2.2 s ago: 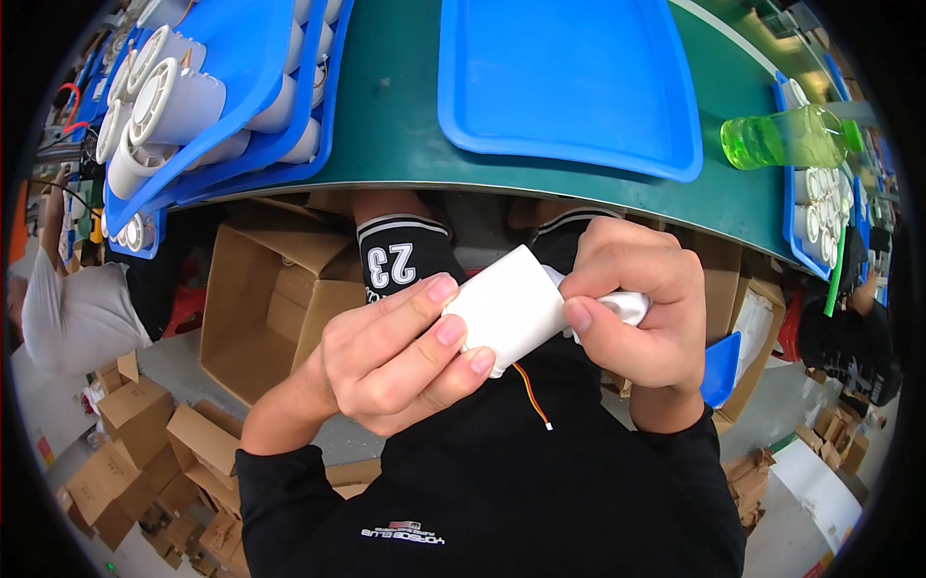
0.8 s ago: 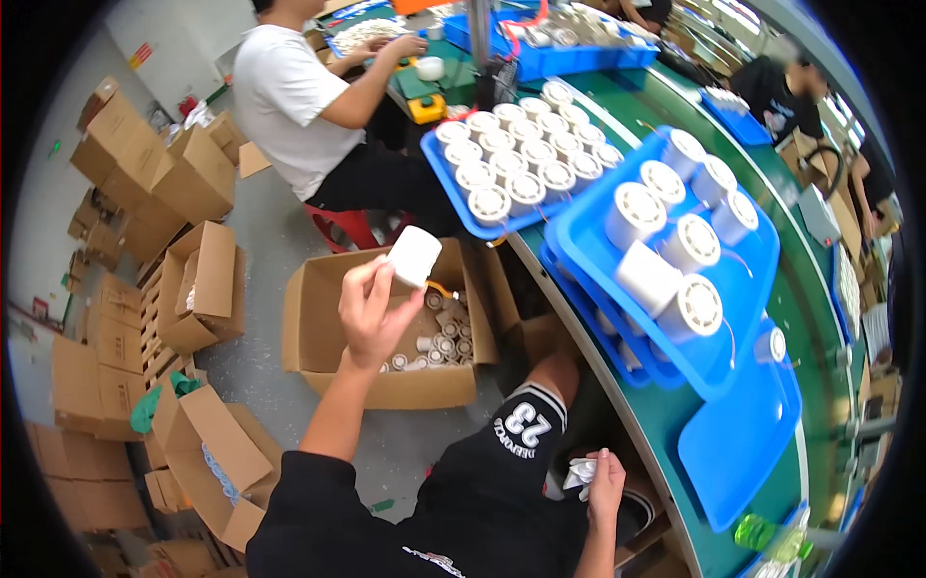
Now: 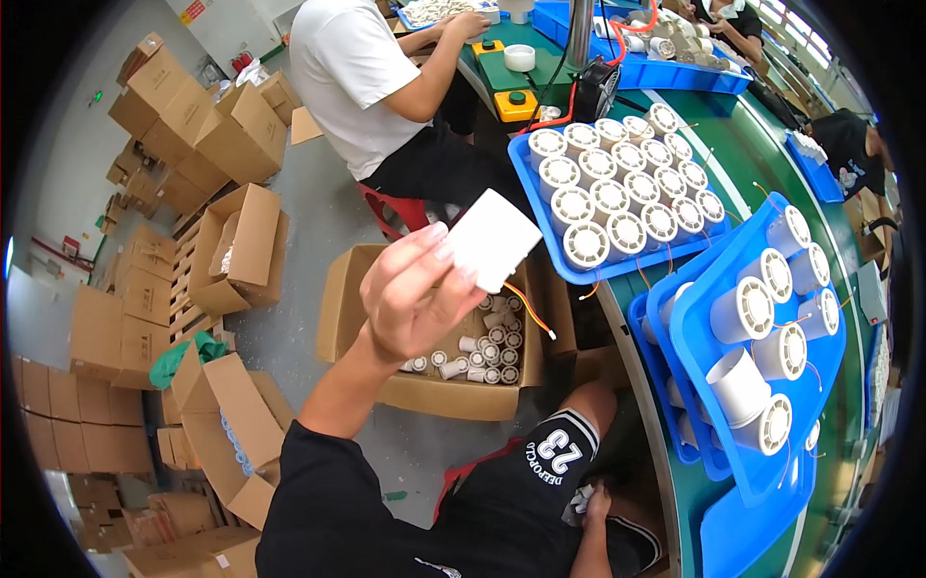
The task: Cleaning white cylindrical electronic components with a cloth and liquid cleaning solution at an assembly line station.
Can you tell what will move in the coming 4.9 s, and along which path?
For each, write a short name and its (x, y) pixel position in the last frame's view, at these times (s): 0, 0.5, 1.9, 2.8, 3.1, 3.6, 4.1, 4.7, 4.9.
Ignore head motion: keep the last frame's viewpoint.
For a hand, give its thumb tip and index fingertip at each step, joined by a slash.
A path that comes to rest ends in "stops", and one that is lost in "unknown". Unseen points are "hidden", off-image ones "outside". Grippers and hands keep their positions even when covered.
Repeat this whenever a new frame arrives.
white cylindrical component with wire: (491, 240) (494, 235) (425, 172) (411, 169) (400, 138) (417, 99) stops
left hand: (480, 267)/(467, 257) (490, 277)/(478, 265) (438, 193)/(425, 162) (431, 185)/(411, 149) (439, 179)/(404, 136) (491, 402)/(483, 383) (431, 199)/(417, 178) (404, 85)/(412, 95) (412, 89)/(416, 104)

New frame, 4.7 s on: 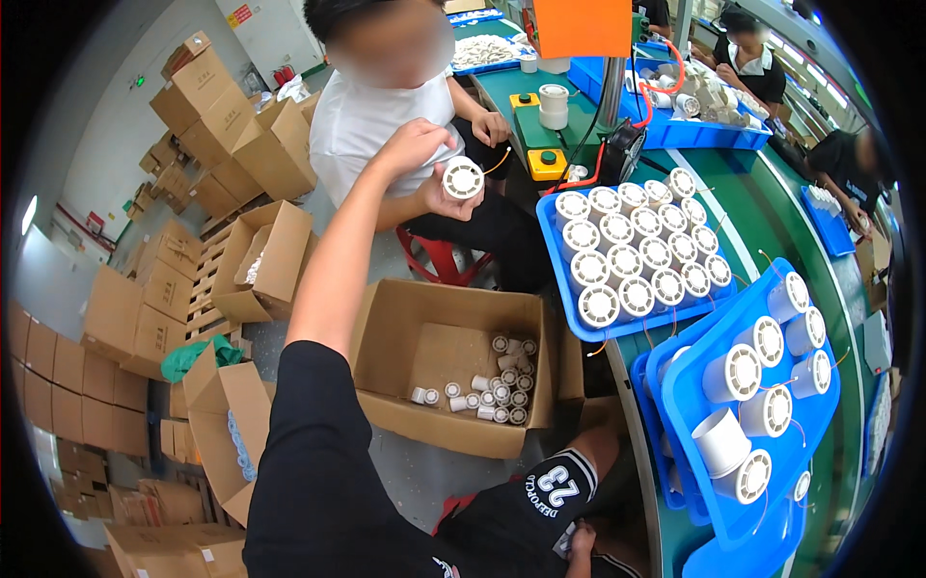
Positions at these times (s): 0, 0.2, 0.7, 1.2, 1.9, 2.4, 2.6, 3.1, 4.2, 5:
white cleaning cloth: hidden hidden hidden hidden hidden hidden hidden hidden (561, 531) (585, 533)
white cylindrical component with wire: (732, 374) (732, 374) (732, 374) (732, 374) (732, 374) (732, 374) (732, 374) (732, 374) (732, 374) (729, 340)
left hand: (445, 138)/(452, 147) (453, 142)/(455, 156) (447, 139)/(451, 151) (437, 340)/(433, 337) (467, 437)/(463, 415) (466, 438)/(463, 409) (464, 439)/(463, 408) (465, 439)/(463, 405) (473, 426)/(469, 401) (733, 363)/(728, 298)
right hand: (580, 519)/(572, 524) (581, 517)/(575, 520) (580, 516)/(575, 519) (580, 517)/(572, 521) (582, 518)/(574, 522) (581, 517)/(574, 522) (581, 517)/(573, 521) (581, 516)/(572, 520) (579, 514)/(571, 515) (601, 523)/(596, 524)

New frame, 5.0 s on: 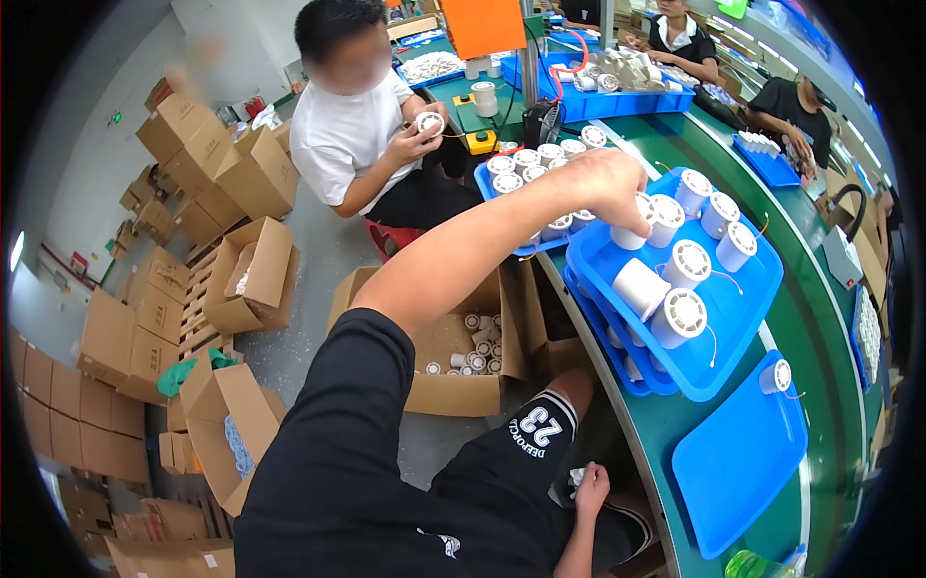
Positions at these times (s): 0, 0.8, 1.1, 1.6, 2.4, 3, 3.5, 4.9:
white cleaning cloth: (577, 478) (556, 460) (582, 477) (598, 467) (593, 449) (595, 443) (607, 449) (578, 442)
white cylindrical component with wire: (632, 220) (539, 483) (557, 480) (594, 432) (589, 423) (587, 417) (591, 433) (582, 429)
left hand: (640, 235)/(627, 193) (518, 491)/(551, 459) (528, 491)/(561, 458) (577, 457)/(584, 414) (573, 446)/(575, 404) (573, 439)/(577, 401) (576, 453)/(590, 417) (567, 454)/(576, 422)
right hand: (591, 465)/(587, 469) (559, 464)/(565, 460) (594, 470)/(574, 458) (584, 458)/(604, 443) (582, 446)/(601, 429) (605, 458)/(598, 433) (597, 452)/(627, 431) (573, 462)/(586, 435)

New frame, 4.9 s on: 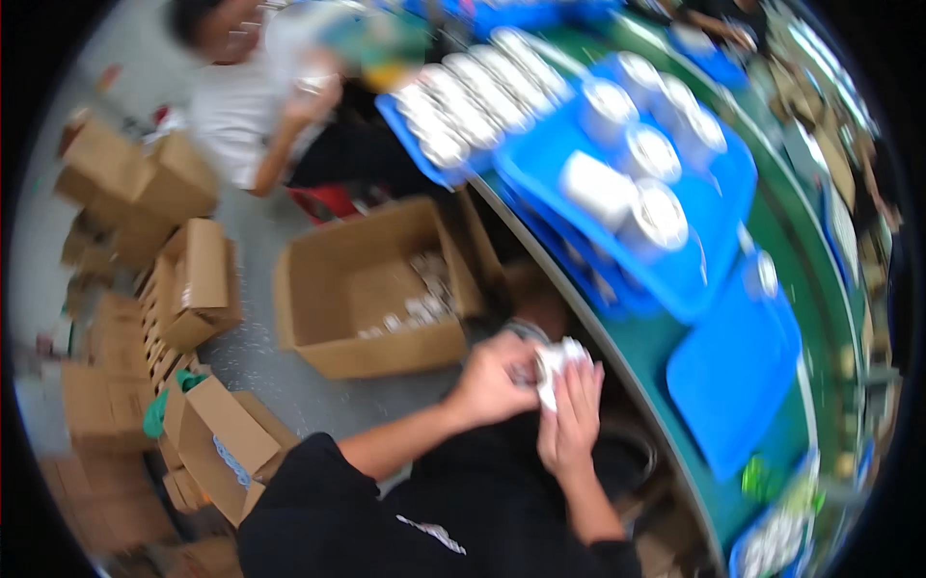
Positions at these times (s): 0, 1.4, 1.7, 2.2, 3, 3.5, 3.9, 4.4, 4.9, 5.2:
white cylindrical component with wire: (313, 81) (313, 81) (313, 81) (313, 81) (313, 81) (316, 121) (350, 147) (553, 299) (584, 337) (572, 315)
white cleaning cloth: (557, 379) (588, 433) (601, 430) (596, 398) (433, 270) (431, 276) (456, 327) (535, 466) (542, 478) (547, 462)
white cylindrical component with wire: (558, 361) (602, 385) (601, 388) (574, 386) (402, 294) (422, 314) (422, 389) (453, 514) (483, 513) (491, 498)
left hand: (548, 393)/(550, 355) (589, 410)/(594, 377) (587, 423)/(595, 378) (561, 423)/(573, 376) (379, 310)/(418, 284) (401, 336)/(421, 291) (401, 396)/(424, 355) (434, 494)/(462, 486) (462, 496)/(486, 482) (473, 483)/(495, 467)
right hand: (556, 402)/(564, 369) (594, 435)/(620, 419) (603, 421)/(620, 402) (582, 418)/(603, 371) (435, 257)/(442, 199) (442, 171)/(462, 125) (444, 308)/(525, 216) (591, 447)/(667, 362) (592, 456)/(664, 381) (597, 444)/(672, 373)

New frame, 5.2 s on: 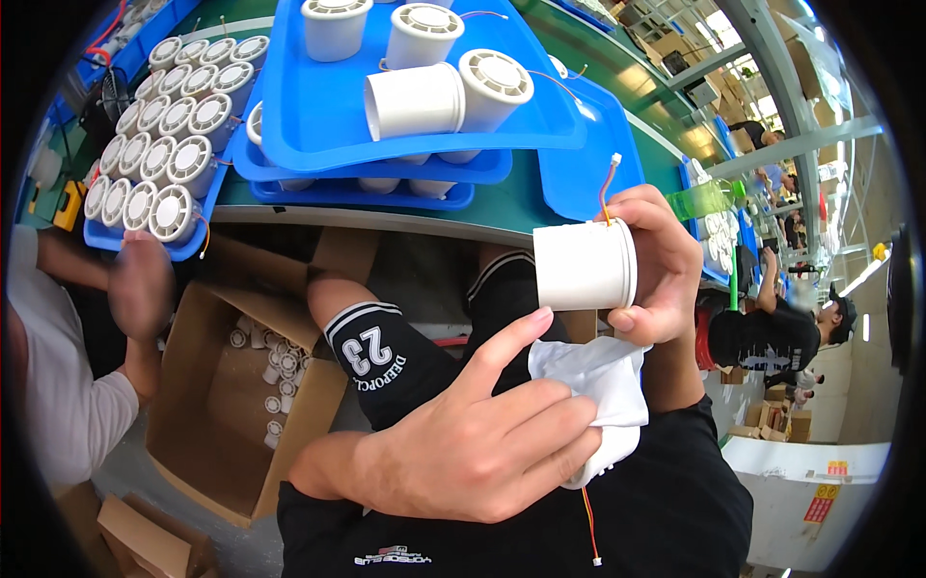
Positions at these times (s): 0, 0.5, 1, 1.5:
white cylindrical component with wire: (584, 266) (545, 261) (511, 252) (495, 250)
white cleaning cloth: (596, 380) (564, 365) (553, 363) (543, 354)
white cylindrical component with wire: (600, 451) (567, 432) (554, 419) (545, 402)
left hand: (567, 458)/(575, 433) (522, 436)/(539, 407) (513, 424)/(523, 396) (508, 414)/(509, 389)
right hand: (607, 324)/(605, 211) (580, 318)/(588, 196) (556, 305)/(562, 187) (542, 300)/(553, 180)

